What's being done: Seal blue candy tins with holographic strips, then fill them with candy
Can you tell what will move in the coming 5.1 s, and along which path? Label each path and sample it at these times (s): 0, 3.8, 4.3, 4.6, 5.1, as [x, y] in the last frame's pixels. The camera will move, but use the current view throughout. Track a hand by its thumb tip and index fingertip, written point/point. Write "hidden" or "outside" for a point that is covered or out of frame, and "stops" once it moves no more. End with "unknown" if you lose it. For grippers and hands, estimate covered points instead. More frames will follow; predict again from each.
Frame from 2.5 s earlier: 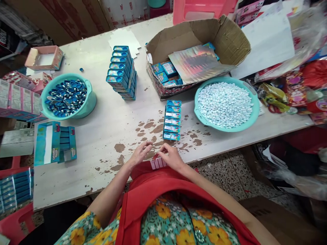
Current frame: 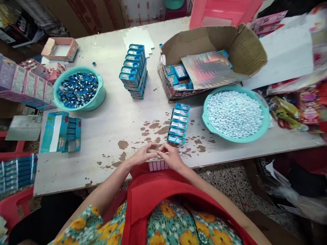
holographic sticker sheet: [152, 166] [162, 162] [162, 162] [162, 162] [166, 164]
tall stack of blue candy tin trays: [133, 70] [181, 136] [189, 130] [194, 126] [193, 124]
right hand: [158, 152]/[160, 154] [200, 142]/[187, 136] [207, 148]/[198, 142] [212, 139]/[196, 135] [187, 164]/[188, 159]

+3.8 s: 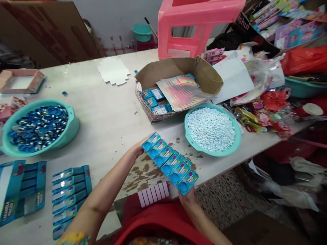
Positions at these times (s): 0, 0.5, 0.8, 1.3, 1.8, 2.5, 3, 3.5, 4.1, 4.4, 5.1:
holographic sticker sheet: [147, 197] [147, 197] [147, 197] [159, 202] [159, 199] [158, 198] [158, 199] [157, 199] [158, 198] [158, 208] [164, 211]
tall stack of blue candy tin trays: [170, 163] [177, 154] [181, 150] [179, 147] stops
holographic strip: hidden hidden hidden hidden hidden hidden hidden hidden hidden [149, 201] [187, 179]
right hand: [190, 169]/[176, 161] [198, 173]/[188, 164] [200, 162]/[185, 159] [182, 197]/[182, 189] [176, 187]/[176, 184] [156, 204]/[149, 194] [156, 203]/[149, 193] [155, 205]/[151, 200] [151, 203]/[149, 203] [154, 203]/[155, 206] [193, 175]/[194, 175]

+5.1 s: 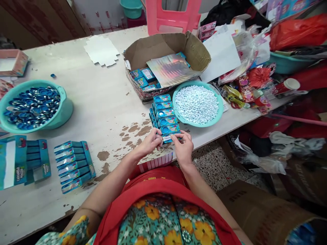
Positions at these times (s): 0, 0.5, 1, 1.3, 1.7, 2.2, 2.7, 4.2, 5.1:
holographic sticker sheet: [154, 163] [154, 163] [154, 163] [148, 164] [147, 162] [147, 163] [148, 165] [146, 161] [147, 160]
left hand: [164, 138]/[161, 135] [147, 143]/[146, 146] [150, 155]/[149, 151] [135, 164]/[134, 168] [131, 162]/[132, 165] [133, 157]/[134, 152] [160, 134]/[161, 131] [129, 163]/[128, 167] [129, 161]/[127, 164]
right hand: [173, 135]/[175, 136] [182, 139]/[187, 133] [171, 153]/[172, 144] [142, 167]/[137, 162] [138, 169]/[131, 165] [139, 164]/[138, 166] [169, 131]/[171, 131] [134, 171]/[127, 162] [135, 170]/[129, 163]

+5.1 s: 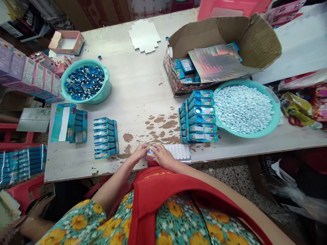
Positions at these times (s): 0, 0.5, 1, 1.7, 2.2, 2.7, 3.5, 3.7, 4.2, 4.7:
holographic sticker sheet: [169, 153] [169, 153] [170, 159] [170, 159] [170, 159] [168, 156] [172, 160] stops
left hand: [151, 149]/[149, 151] [151, 148]/[149, 150] [156, 144]/[157, 139] [201, 114]/[197, 113] [155, 154]/[155, 148] [148, 154]/[147, 157] [184, 133]/[183, 137] [198, 110]/[198, 107] [195, 113]/[192, 111] [162, 157]/[159, 161]
right hand: [155, 159]/[151, 150] [155, 157]/[151, 150] [160, 151]/[161, 152] [210, 115]/[212, 117] [183, 142]/[182, 138] [153, 160]/[147, 154] [191, 129]/[192, 131] [210, 108]/[210, 111] [209, 106]/[217, 105] [172, 157]/[168, 152]

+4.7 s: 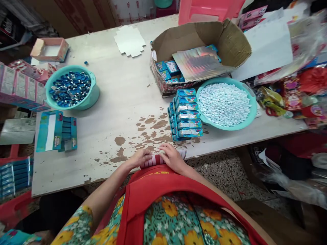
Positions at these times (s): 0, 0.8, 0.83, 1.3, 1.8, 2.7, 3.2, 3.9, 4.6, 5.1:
holographic sticker sheet: [161, 159] [160, 154] [161, 157] [161, 157] [161, 157] [158, 159] [160, 168] [163, 179] [158, 171] [159, 156]
left hand: [152, 157]/[151, 161] [152, 147]/[151, 147] [153, 146]/[153, 144] [180, 108]/[179, 106] [177, 104]/[177, 102] [154, 148]/[151, 151] [155, 152]/[150, 155] [169, 164]/[167, 164] [133, 167]/[136, 166] [154, 149]/[154, 141]
right hand: [162, 155]/[157, 151] [160, 153]/[160, 155] [162, 151]/[162, 153] [189, 106]/[189, 107] [191, 96]/[195, 94] [174, 163]/[176, 152] [178, 163]/[180, 162] [177, 169]/[173, 163] [175, 159]/[172, 157] [171, 147]/[172, 152]

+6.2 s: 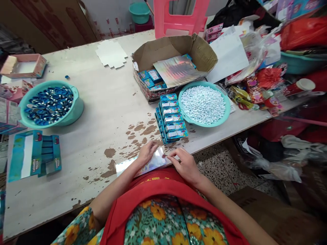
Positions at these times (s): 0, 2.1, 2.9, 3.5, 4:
holographic sticker sheet: [143, 163] [131, 161] [139, 162] [141, 165] [141, 165]
right hand: [169, 157]/[170, 159] [86, 142]/[89, 140] [158, 156]/[152, 152] [168, 142]/[170, 144] [173, 137]/[177, 136]

